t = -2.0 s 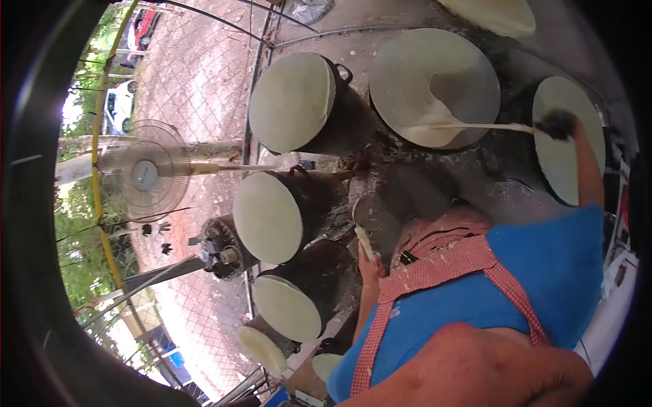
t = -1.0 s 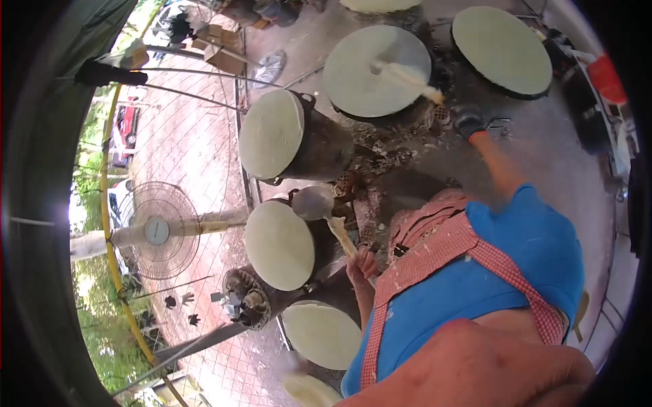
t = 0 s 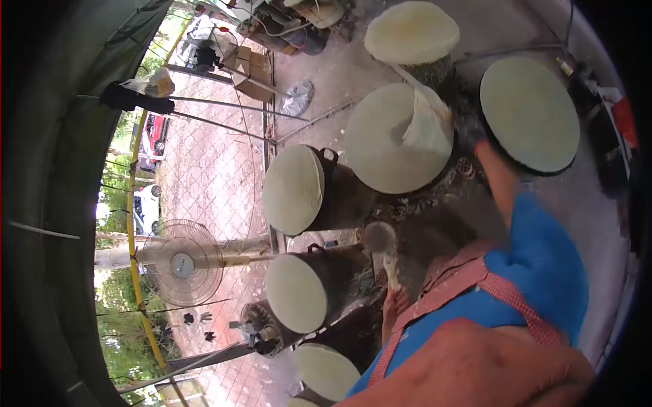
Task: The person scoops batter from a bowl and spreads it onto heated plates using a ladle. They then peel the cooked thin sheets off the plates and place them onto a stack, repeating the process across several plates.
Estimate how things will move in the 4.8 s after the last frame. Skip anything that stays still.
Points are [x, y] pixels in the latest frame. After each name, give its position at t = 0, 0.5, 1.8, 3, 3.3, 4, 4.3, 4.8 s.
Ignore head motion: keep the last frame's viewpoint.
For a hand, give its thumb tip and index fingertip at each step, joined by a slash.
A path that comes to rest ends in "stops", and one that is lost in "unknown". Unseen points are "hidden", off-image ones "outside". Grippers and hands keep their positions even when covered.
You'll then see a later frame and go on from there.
metal ladle with pale handle: [388, 265] [368, 271] [385, 231] [336, 293] [335, 292] [331, 280] [331, 273] [356, 227]
long wooden spreader stick: [428, 94] [426, 161] [428, 187] [330, 222] [305, 240] [241, 192] [228, 141] outside
thin round crepe: [292, 189] [292, 189] [292, 189] [292, 189] [292, 189] [276, 183] [267, 159] [326, 48]
left hand: [393, 287]/[395, 295] [370, 287]/[370, 295] [385, 234]/[390, 241] [339, 298]/[341, 304] [338, 293]/[339, 301] [335, 285]/[335, 288] [334, 277]/[335, 280] [357, 239]/[358, 248]
right hand: [445, 124]/[445, 121] [459, 179]/[461, 171] [466, 208]/[464, 196] [366, 221]/[362, 209] [325, 215]/[316, 211] [258, 179]/[258, 173] [248, 140]/[250, 135] [341, 20]/[346, 20]

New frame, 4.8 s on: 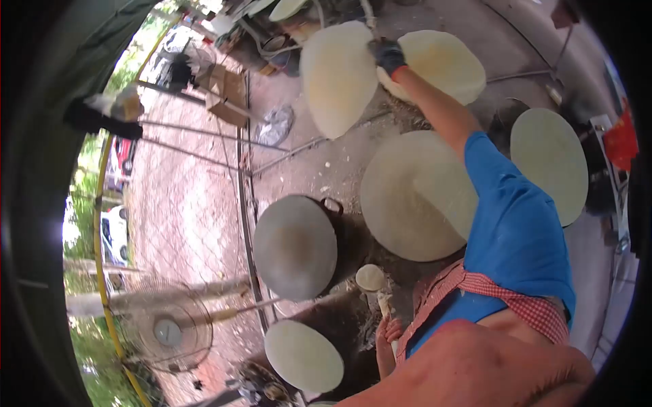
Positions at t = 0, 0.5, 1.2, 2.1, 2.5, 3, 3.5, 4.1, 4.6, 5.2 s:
metal ladle with pale handle: [383, 303] [396, 289] [438, 323] [516, 315] [505, 326] [479, 343] [489, 338] [477, 397] outside outside
long wooden spreader stick: [369, 15] [481, 51] [589, 143] [542, 90] [547, 90] [560, 138] [565, 180] [418, 329] outside outside
thin round crepe: [339, 77] [426, 69] [426, 69] [426, 69] [426, 69] [426, 69] [426, 69] [426, 69] [426, 69] hidden
thin round crepe: [550, 163] [550, 163] [550, 163] [551, 157] [561, 166] [559, 167] [550, 181] stops
left hand: [385, 316]/[387, 326] [400, 303]/[403, 315] [435, 337]/[439, 342] [515, 329]/[521, 322] [501, 341]/[505, 350] [475, 352]/[477, 361] [486, 348]/[488, 354] [480, 399]/[479, 398] outside outside
right hand: [371, 45]/[374, 46] [471, 70]/[472, 77] [591, 184]/[592, 182] [573, 121]/[571, 114] [579, 115]/[578, 107] [576, 105]/[576, 102] [580, 214]/[581, 207] [470, 298]/[461, 293] [415, 390]/[406, 387] outside

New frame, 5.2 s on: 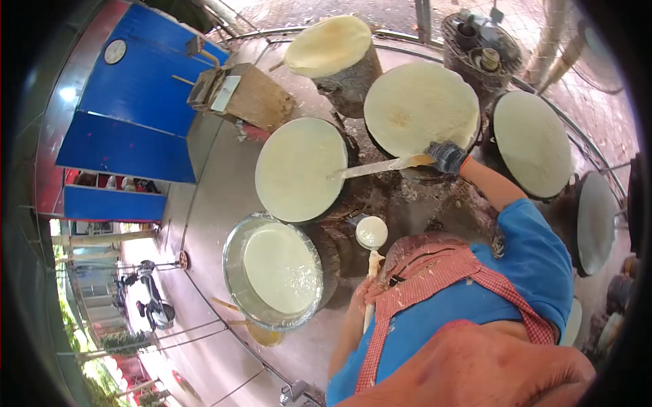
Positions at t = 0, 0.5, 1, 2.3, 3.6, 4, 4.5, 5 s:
metal ladle with pale handle: [374, 263] [349, 272] [337, 249] [281, 294] [204, 335] [243, 300] [429, 154] [405, 88]
long wooden spreader stick: [383, 166] [347, 17] hidden [270, 209] [237, 288] [293, 260] [515, 167] [484, 124]
thin round crepe: [421, 110] [408, 39] [309, 29] [327, 47] stops
left hand: [367, 278]/[374, 280] [350, 282]/[353, 280] [343, 262]/[345, 252] [290, 302]/[285, 295] [210, 340]/[213, 345] [248, 307]/[253, 315] [425, 161]/[431, 157] [402, 112]/[399, 92]
right hand: [437, 161]/[430, 149] [405, 9]/[404, 7] outside [281, 188]/[283, 182] [272, 281]/[275, 276] [354, 265]/[350, 266] [527, 223]/[532, 216] [495, 151]/[494, 142]

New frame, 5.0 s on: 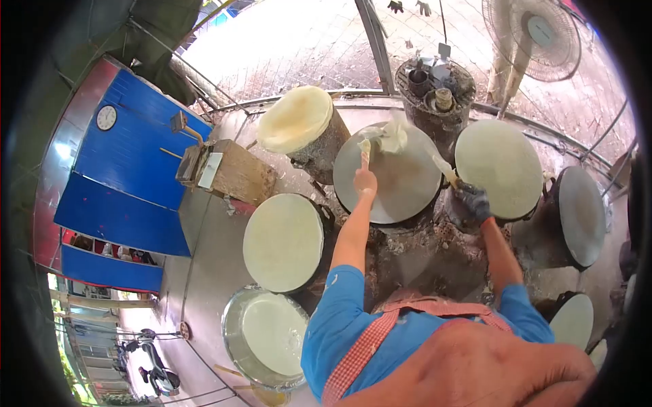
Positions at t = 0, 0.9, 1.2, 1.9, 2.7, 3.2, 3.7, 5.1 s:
metal ladle with pale handle: [366, 151] [334, 229] [335, 233] [341, 230] [340, 269] [337, 291] [332, 304] [320, 328]
long wooden spreader stick: [443, 167] [383, 165] [373, 168] [379, 161] [368, 171] [377, 186] [406, 193] [403, 223]
left hand: [367, 174]/[360, 156] [340, 258]/[333, 243] [342, 257]/[332, 239] [350, 253]/[337, 234] [360, 286]/[338, 278] [360, 305]/[337, 300] [353, 322]/[332, 314] [322, 347]/[324, 356]
right hand: [458, 191]/[456, 181] [414, 190]/[413, 188] [414, 201]/[407, 194] [427, 174]/[418, 166] [417, 159]/[408, 154] [423, 157]/[422, 159] [447, 163]/[446, 164] [426, 245]/[428, 238]

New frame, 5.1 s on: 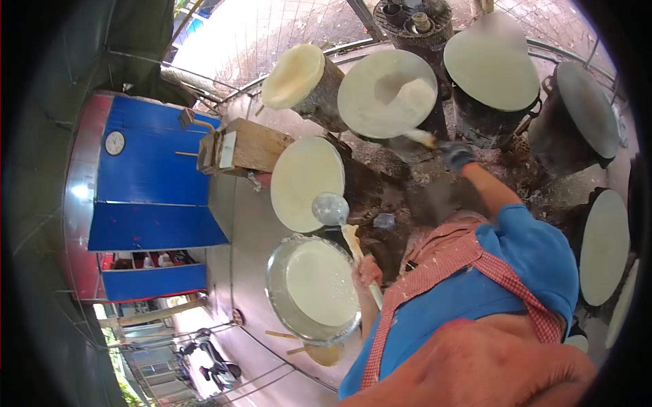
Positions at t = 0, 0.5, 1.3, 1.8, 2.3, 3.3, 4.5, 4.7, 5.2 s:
metal ladle with pale handle: [350, 238] [376, 204] [360, 217] [360, 198] [377, 131] [327, 304] [237, 334] [263, 304] [508, 171]
long wooden spreader stick: [413, 132] [433, 83] [404, 114] [407, 92] [422, 101] [326, 249] [282, 278] [326, 258] [530, 198]
left hand: [357, 259]/[360, 269] [379, 219]/[382, 229] [363, 227]/[364, 236] [359, 207]/[360, 216] [386, 128]/[383, 131] [333, 304]/[338, 308] [241, 339]/[245, 344] [266, 312]/[270, 322] [502, 169]/[515, 172]
right hand: [440, 149]/[441, 144] [457, 108]/[456, 105] [430, 131]/[428, 133] [439, 100]/[436, 95] [458, 121]/[458, 114] [346, 230]/[344, 222] [322, 276]/[322, 266] [376, 260]/[380, 255] [553, 245]/[557, 242]

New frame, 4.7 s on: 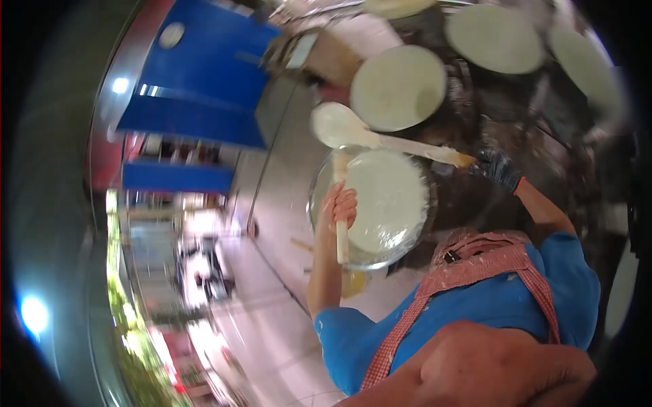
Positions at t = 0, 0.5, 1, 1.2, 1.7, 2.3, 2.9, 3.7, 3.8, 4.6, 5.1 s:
metal ladle with pale handle: [339, 168] [597, 135] hidden hidden hidden hidden hidden hidden hidden [609, 96] [599, 85]
long wooden spreader stick: [418, 149] [599, 182] hidden hidden hidden hidden hidden hidden hidden hidden hidden
left hand: [339, 180]/[339, 195] [593, 131]/[601, 138] unknown
right hand: [473, 166]/[475, 165] [606, 237]/[607, 239] unknown

